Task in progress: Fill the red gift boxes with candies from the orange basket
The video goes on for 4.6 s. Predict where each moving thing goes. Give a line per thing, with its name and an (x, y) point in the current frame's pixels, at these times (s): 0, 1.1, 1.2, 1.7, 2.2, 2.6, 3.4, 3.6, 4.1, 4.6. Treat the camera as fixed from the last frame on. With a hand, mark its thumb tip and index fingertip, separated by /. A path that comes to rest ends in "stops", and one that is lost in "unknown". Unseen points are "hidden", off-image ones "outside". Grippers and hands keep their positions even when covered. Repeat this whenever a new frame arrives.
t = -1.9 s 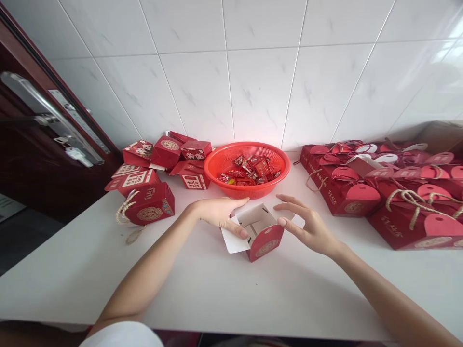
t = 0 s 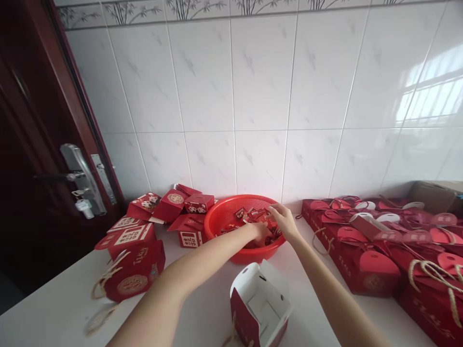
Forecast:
left hand: (262, 248)/(270, 245) (248, 237)/(255, 231) (250, 236)/(254, 228) (263, 222)/(252, 224) (259, 247)/(254, 238) (257, 248)/(254, 241) (266, 204)/(263, 218) (271, 229)/(267, 230) (268, 249)/(271, 241) (262, 248)/(262, 240)
right hand: (267, 202)/(267, 208) (266, 212)/(265, 213) (266, 213)/(265, 213) (267, 214)/(265, 213) (267, 215)/(265, 215) (267, 215)/(265, 215) (267, 212)/(268, 215) stops

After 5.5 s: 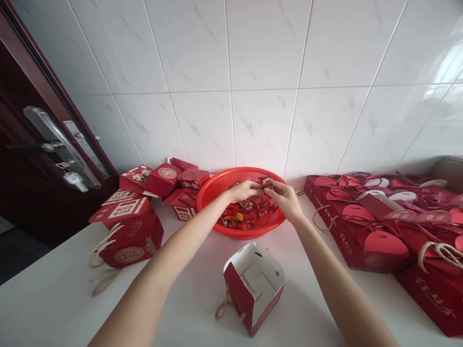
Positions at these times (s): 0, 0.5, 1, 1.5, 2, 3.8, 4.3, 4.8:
handful of red wrapped candies: (265, 188) (267, 190) (266, 192) (266, 192) (268, 190) (275, 182) stops
left hand: (269, 194)/(268, 196) (239, 223)/(243, 215) (252, 211)/(246, 207) (241, 218)/(240, 213) (254, 200)/(253, 210) unknown
right hand: (264, 188)/(262, 189) (269, 183)/(268, 186) (268, 184)/(267, 189) (267, 185)/(267, 189) (267, 185)/(269, 191) (275, 178)/(275, 180) stops

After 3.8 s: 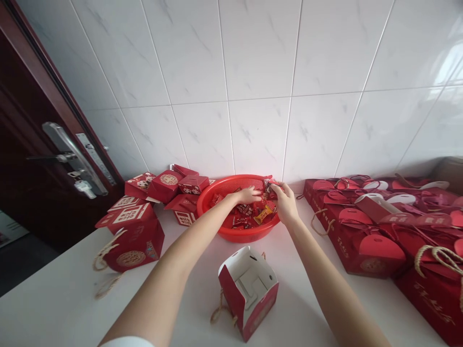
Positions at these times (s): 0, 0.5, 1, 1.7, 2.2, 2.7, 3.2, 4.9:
handful of red wrapped candies: (270, 187) (270, 188) (271, 188) (270, 188) (270, 188) (270, 188) (271, 188) (264, 219)
right hand: (270, 182)/(271, 184) (271, 183)/(272, 185) (271, 183)/(271, 184) (271, 184)/(272, 185) (271, 184)/(272, 185) (271, 184)/(272, 186) (272, 183)/(274, 187) (256, 217)/(252, 213)

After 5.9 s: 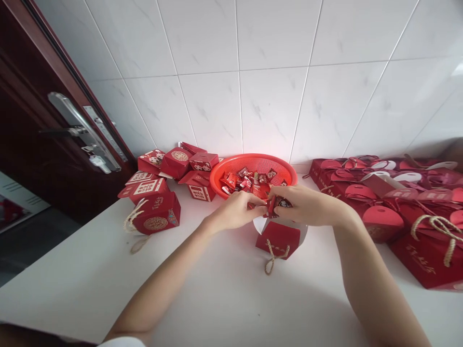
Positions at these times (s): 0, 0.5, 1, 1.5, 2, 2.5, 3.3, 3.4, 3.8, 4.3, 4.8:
handful of red wrapped candies: (277, 203) (281, 207) (284, 236) (284, 236) hidden hidden hidden hidden hidden hidden hidden
left hand: (266, 211)/(270, 214) (274, 250)/(270, 218) (273, 252)/(268, 215) (277, 252)/(271, 210) (281, 230)/(277, 208) (286, 233)/(286, 223) (287, 238)/(301, 219) (288, 240)/(299, 219) (286, 231)/(282, 221) (281, 225)/(271, 225) (283, 219)/(273, 226)
right hand: (279, 210)/(282, 211) (283, 212)/(276, 213) (284, 212)/(279, 213) (298, 229)/(291, 216) (307, 231)/(307, 222) (306, 236)/(304, 213) (298, 242)/(287, 229) (298, 243)/(288, 230) (316, 219)/(318, 230) (294, 248)/(294, 251) (321, 241)/(310, 235)

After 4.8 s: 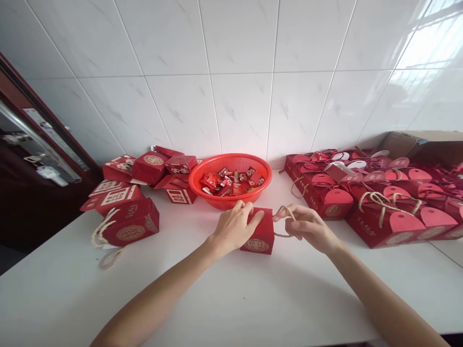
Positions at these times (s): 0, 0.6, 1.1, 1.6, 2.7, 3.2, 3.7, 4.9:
red gift box with beige rope handles: (258, 230) (260, 239) (258, 239) (254, 239) outside hidden hidden hidden
left hand: (260, 211)/(252, 219) (250, 209)/(256, 198) (245, 198)/(260, 187) (258, 219)/(266, 188) (282, 253)/(271, 258) (283, 256)/(274, 260) (283, 260)/(277, 261) (171, 181)/(159, 177)
right hand: (290, 224)/(282, 221) (278, 229)/(269, 223) (249, 212)/(265, 215) (255, 214)/(259, 216) outside unknown

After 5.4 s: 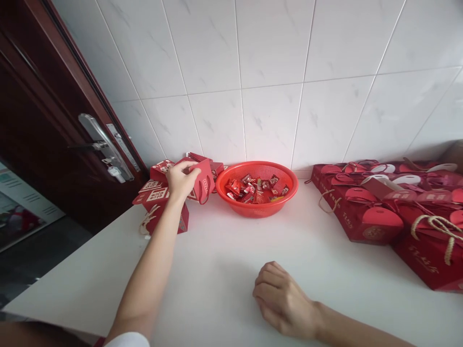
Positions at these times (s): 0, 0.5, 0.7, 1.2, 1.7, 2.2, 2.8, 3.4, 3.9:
red gift box with dark red cord handles: (198, 181) (278, 228) (283, 237) (280, 241) (282, 240) (283, 244) (279, 260) (278, 258) (273, 252)
left hand: (197, 170)/(198, 165) (283, 255)/(288, 266) (292, 261)/(298, 272) (299, 270)/(292, 266) (270, 245)/(283, 244) (267, 255)/(289, 257) (278, 259)/(280, 215) (272, 255)/(272, 229) (264, 264)/(271, 230)
right hand: (260, 300)/(254, 306) (306, 219)/(300, 227) (307, 227)/(302, 213) (291, 247)/(291, 216) (312, 219)/(312, 233) (310, 220)/(311, 233) (294, 233)/(286, 223) (309, 276)/(287, 219) (301, 267)/(283, 216)

